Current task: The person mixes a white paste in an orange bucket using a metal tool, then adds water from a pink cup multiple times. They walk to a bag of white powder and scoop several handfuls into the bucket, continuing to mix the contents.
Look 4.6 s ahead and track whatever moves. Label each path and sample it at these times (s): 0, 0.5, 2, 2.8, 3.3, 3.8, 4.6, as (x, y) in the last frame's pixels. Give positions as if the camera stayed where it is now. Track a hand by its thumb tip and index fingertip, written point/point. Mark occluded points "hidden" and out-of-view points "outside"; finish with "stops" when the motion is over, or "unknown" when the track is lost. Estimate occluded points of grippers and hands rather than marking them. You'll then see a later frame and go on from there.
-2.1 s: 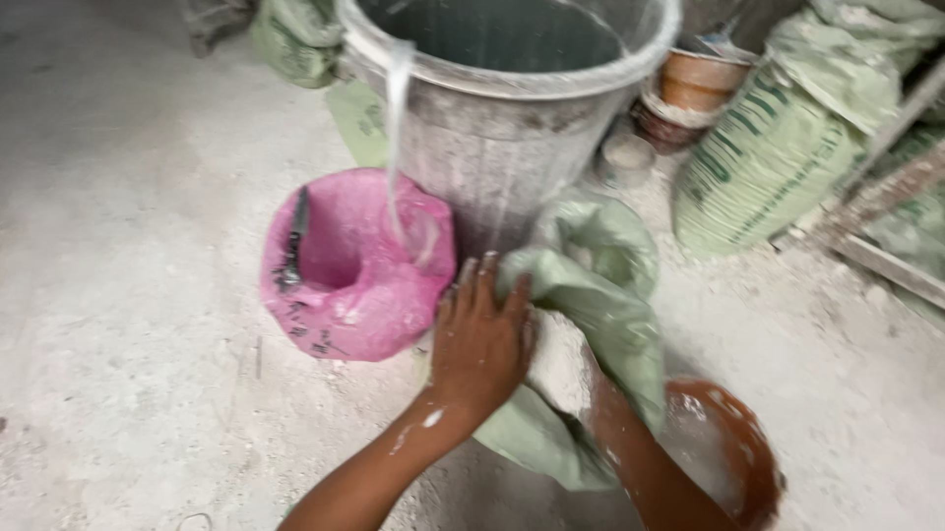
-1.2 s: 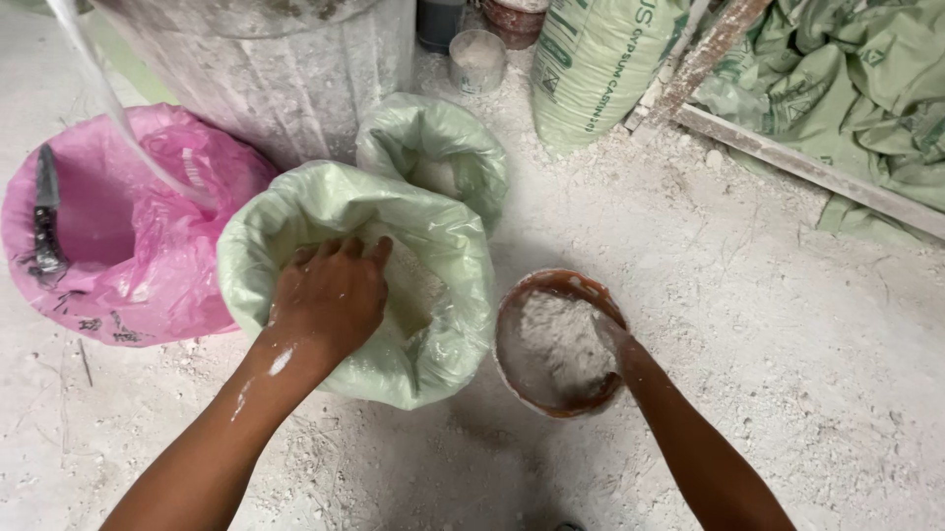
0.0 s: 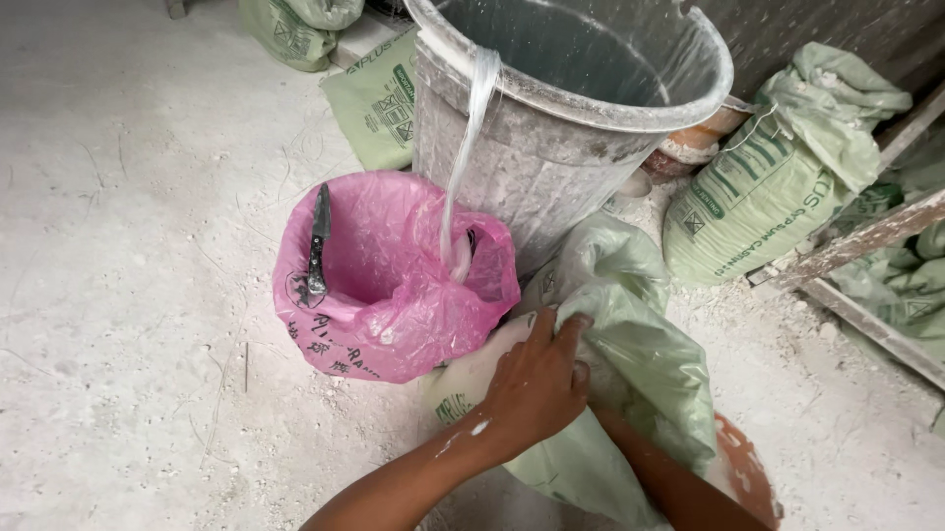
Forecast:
open green sack of white powder: (591, 398) (597, 401) (608, 389) (567, 371) (571, 374) (560, 378) (555, 387)
left hand: (579, 368)/(582, 319) (584, 350)/(579, 303) (562, 347)/(545, 294) (498, 278)/(508, 283) (521, 343)/(491, 328) (461, 314)/(477, 321) (464, 387)/(468, 379)
right hand: (542, 360)/(534, 351) (553, 366)/(548, 347) (705, 403)/(694, 407) (635, 296)/(625, 291) (647, 363)/(650, 370) (682, 355)/(662, 353) (636, 295)/(651, 295)

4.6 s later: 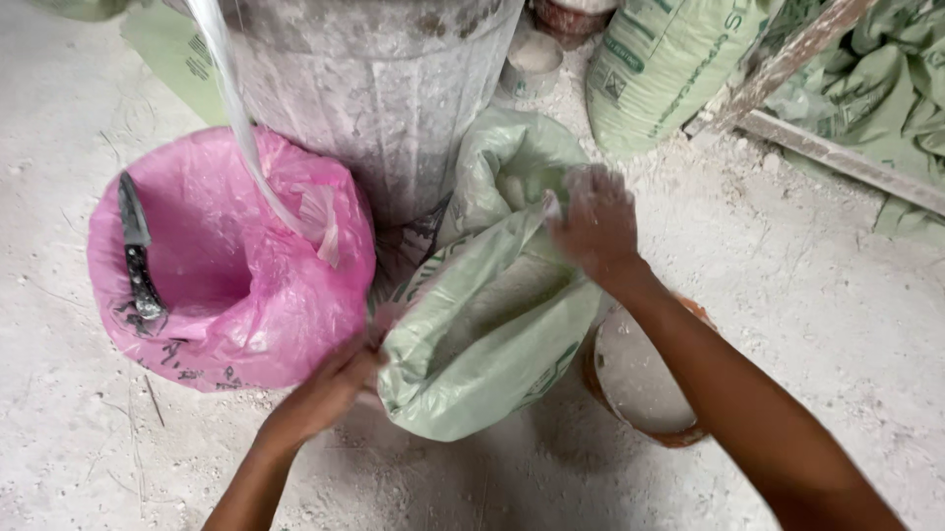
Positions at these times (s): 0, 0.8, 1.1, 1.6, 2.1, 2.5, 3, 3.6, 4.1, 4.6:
open green sack of white powder: (484, 324) (494, 335) (503, 346) stops
left hand: (380, 361)/(391, 345) (448, 299)/(418, 261) (447, 297)/(429, 262) (478, 267)/(435, 227) (544, 257)/(498, 226) (541, 278)/(498, 256) (447, 284)/(413, 247) (426, 297)/(423, 270) (454, 335)/(428, 269) (518, 336)/(490, 281)
right hand: (551, 195)/(569, 189) (449, 317)/(460, 306) (452, 356)/(452, 341) (459, 333)/(446, 301) (638, 329)/(615, 299) (658, 358)/(639, 338) (570, 332)/(550, 320) (475, 359)/(467, 345) (447, 341)/(430, 321) (636, 337)/(613, 316)

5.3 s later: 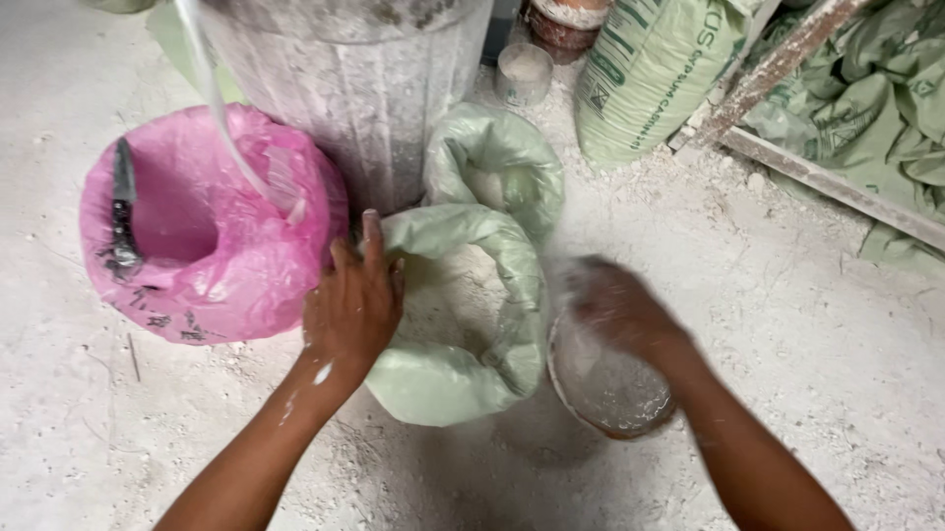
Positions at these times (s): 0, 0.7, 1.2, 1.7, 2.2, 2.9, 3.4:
open green sack of white powder: (450, 316) (432, 313) (428, 319) (430, 316) (449, 318) (435, 310) (455, 320)
left hand: (398, 266)/(364, 221) (389, 253)/(361, 197) (406, 263)/(378, 197) (401, 259)/(375, 197) (419, 234)/(406, 166) (460, 266)/(449, 252) (409, 256)/(379, 215)
right hand: (562, 307)/(555, 285) (428, 353)/(451, 343) (429, 357)/(450, 348) (401, 319)/(414, 312) (419, 326)/(425, 316) (601, 339)/(597, 332) (555, 280)/(551, 274)

